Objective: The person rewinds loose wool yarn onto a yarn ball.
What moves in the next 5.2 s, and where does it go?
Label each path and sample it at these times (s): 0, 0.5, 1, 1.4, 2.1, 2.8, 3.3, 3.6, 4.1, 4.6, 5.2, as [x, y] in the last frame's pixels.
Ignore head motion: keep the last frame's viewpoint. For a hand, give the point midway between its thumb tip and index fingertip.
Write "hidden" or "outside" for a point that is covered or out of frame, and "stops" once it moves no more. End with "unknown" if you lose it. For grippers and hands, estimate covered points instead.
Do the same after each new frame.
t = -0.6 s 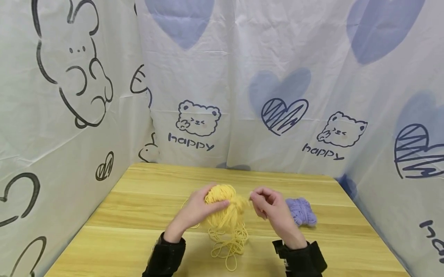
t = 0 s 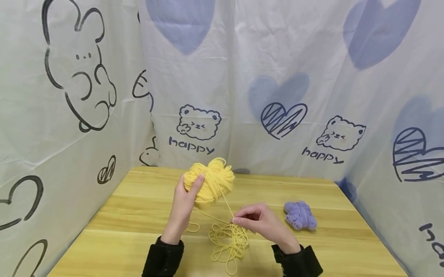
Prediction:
yellow yarn ball: [210, 181] [224, 197] [226, 218] [218, 191] [222, 193] [225, 214] [218, 187] [225, 196] [229, 229] [220, 193] [221, 193]
left hand: [198, 175] [215, 187] [228, 208] [211, 185] [212, 185] [226, 203] [209, 181] [214, 186] [229, 218] [212, 185] [212, 184]
right hand: [233, 221] [238, 217] [246, 205] [238, 210] [236, 217] [246, 202] [230, 219] [234, 219] [244, 212] [237, 211] [235, 218]

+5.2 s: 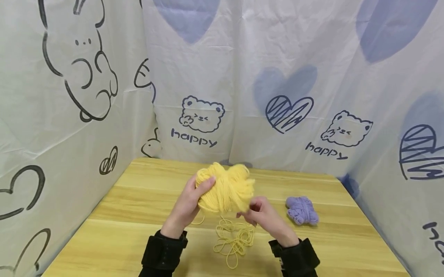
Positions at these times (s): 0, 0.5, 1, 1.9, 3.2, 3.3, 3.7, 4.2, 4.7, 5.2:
yellow yarn ball: [225, 189] [228, 220] [226, 192] [229, 194] [221, 183] [222, 184] [231, 205] [228, 213] [222, 182] [220, 174]
left hand: [215, 179] [229, 208] [221, 185] [220, 183] [211, 175] [212, 176] [224, 197] [223, 207] [216, 184] [211, 173]
right hand: [238, 213] [250, 200] [242, 203] [240, 210] [234, 213] [234, 213] [242, 213] [252, 198] [238, 205] [225, 214]

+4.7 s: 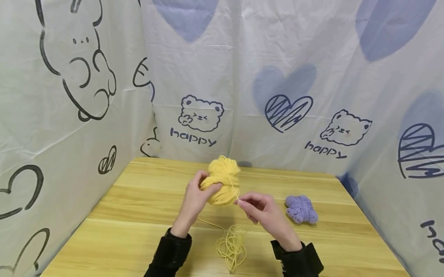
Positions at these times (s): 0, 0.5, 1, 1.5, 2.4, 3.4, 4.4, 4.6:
yellow yarn ball: [221, 182] [219, 174] [234, 205] [229, 192] [224, 180] [220, 177] [237, 220] [233, 204]
left hand: [215, 183] [210, 173] [229, 196] [224, 188] [214, 178] [213, 176] [232, 211] [230, 199]
right hand: [237, 204] [224, 213] [249, 196] [247, 195] [234, 209] [238, 205] [253, 196] [253, 194]

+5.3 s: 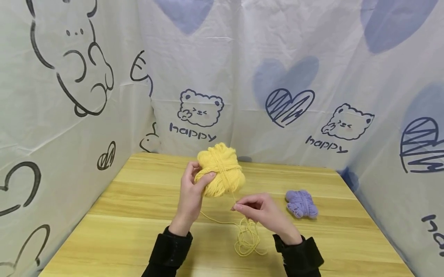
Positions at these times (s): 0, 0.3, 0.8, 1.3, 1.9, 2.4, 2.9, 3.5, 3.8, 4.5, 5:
yellow yarn ball: [219, 171] [233, 197] [233, 200] [219, 171] [236, 211] [230, 197] [217, 169] [235, 214] [232, 205] [219, 170] [226, 178]
left hand: [210, 171] [223, 190] [227, 195] [209, 172] [227, 200] [223, 193] [206, 170] [228, 202] [227, 198] [207, 170] [213, 175]
right hand: [234, 209] [244, 207] [255, 191] [238, 214] [247, 203] [251, 192] [237, 213] [249, 200] [255, 191] [233, 209] [237, 208]

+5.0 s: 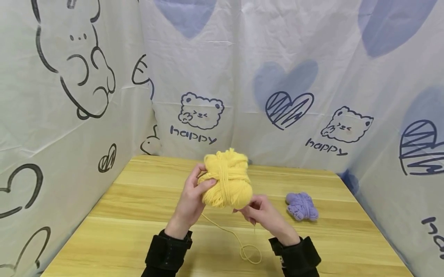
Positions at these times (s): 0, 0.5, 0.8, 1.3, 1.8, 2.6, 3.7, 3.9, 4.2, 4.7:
yellow yarn ball: [226, 180] [237, 220] [232, 202] [218, 174] [225, 178] [229, 196] [233, 206] [232, 217] [231, 209] [225, 184]
left hand: [213, 177] [231, 209] [227, 198] [208, 175] [211, 176] [223, 194] [221, 196] [225, 206] [225, 202] [217, 183]
right hand: [237, 210] [253, 197] [254, 194] [242, 212] [238, 211] [250, 199] [245, 207] [251, 199] [253, 194] [239, 204]

